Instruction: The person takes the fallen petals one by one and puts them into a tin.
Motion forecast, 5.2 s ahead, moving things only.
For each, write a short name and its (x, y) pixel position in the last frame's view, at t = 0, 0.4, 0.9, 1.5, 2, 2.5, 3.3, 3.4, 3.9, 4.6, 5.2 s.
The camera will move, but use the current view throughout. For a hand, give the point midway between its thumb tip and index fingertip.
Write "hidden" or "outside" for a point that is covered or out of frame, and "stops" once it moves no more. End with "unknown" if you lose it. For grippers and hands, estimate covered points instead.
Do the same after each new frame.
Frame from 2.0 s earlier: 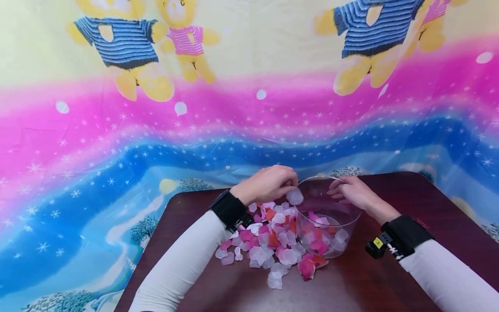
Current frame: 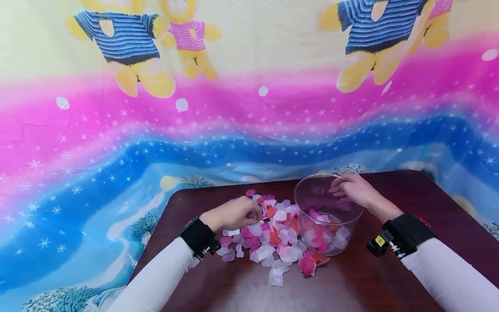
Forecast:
white petal: (258, 218) (283, 193) (312, 202) hidden hidden hidden hidden hidden hidden hidden hidden
white petal: hidden hidden hidden hidden (265, 251) (265, 251) (265, 250) (264, 248) (268, 198) hidden hidden
left hand: (260, 223) (285, 188) (313, 193) (270, 214) (262, 245) (264, 251) (264, 253) (263, 249) (278, 205) (294, 195) (250, 235)

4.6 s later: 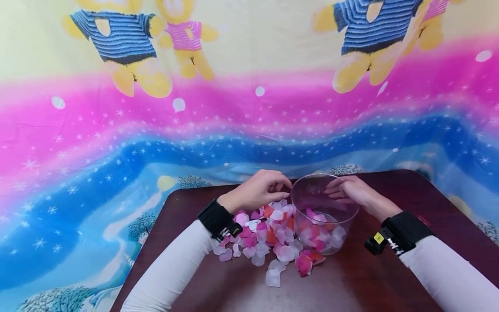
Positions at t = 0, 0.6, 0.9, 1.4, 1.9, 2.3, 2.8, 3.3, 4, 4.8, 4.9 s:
magenta petal: (249, 240) (249, 240) (250, 240) (247, 222) (293, 193) (305, 210) hidden hidden hidden hidden hidden
bright pink petal: hidden hidden hidden hidden hidden hidden (244, 232) (244, 232) (245, 228) (303, 193) (309, 196)
left hand: (290, 195) (247, 234) (248, 243) (248, 222) (289, 194) (302, 200) (256, 209) (243, 232) (243, 228) (296, 196) (303, 197)

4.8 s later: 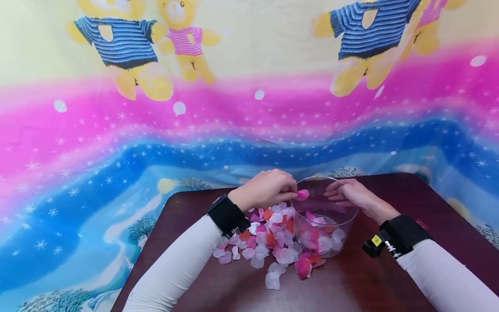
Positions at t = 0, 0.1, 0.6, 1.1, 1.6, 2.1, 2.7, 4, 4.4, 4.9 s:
bright pink petal: (302, 195) (308, 198) (325, 215) stops
bright white petal: hidden hidden (254, 227) (254, 227) (254, 227) (253, 227) (251, 225) (313, 238) stops
left hand: (295, 198) (302, 199) (300, 199) (258, 206) (246, 226) (255, 229) (250, 226) (290, 193) (262, 213) (253, 233)

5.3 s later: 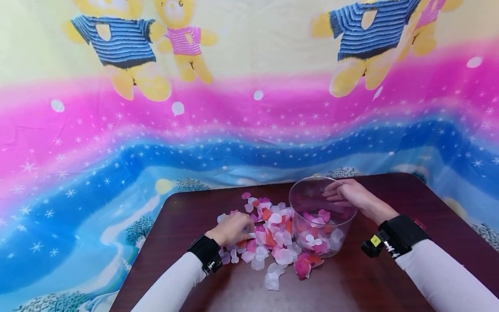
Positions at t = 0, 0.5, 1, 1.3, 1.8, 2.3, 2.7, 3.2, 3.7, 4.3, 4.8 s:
white petal: hidden (251, 218) (276, 197) (299, 196) (300, 225) (300, 225) (300, 225) (300, 225) (300, 225) hidden hidden
pale lilac-white petal: hidden hidden hidden hidden hidden hidden hidden (251, 225) (269, 200) (305, 200) hidden
left hand: (254, 236) (253, 220) (275, 195) (298, 193) (289, 194) (261, 214) (259, 232) (255, 231) (264, 203) (293, 196) (277, 210)

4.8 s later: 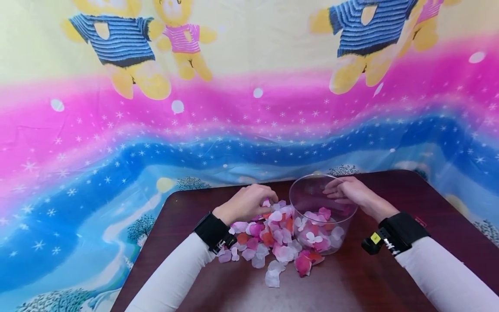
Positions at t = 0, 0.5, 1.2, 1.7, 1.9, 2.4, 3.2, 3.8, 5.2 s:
red-orange petal: (267, 237) (270, 230) (273, 222) (276, 193) (294, 188) (327, 242) stops
pale pink petal: hidden hidden hidden hidden hidden hidden (285, 230) (264, 213) (307, 237)
left hand: (277, 209) (290, 224) (272, 221) (274, 196) (289, 191) (292, 191) (289, 230) (265, 216) (278, 205)

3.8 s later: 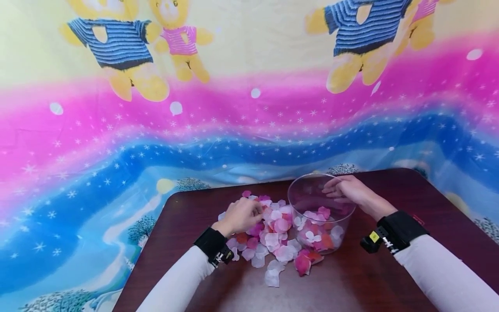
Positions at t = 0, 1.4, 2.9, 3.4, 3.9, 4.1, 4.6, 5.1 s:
pale pink petal: (263, 213) (306, 236) hidden hidden hidden hidden hidden hidden
light pink petal: hidden hidden (276, 191) (302, 201) (309, 215) stops
left hand: (264, 216) (276, 205) (273, 192) (302, 191) (291, 189) (286, 192) (288, 236) (302, 258)

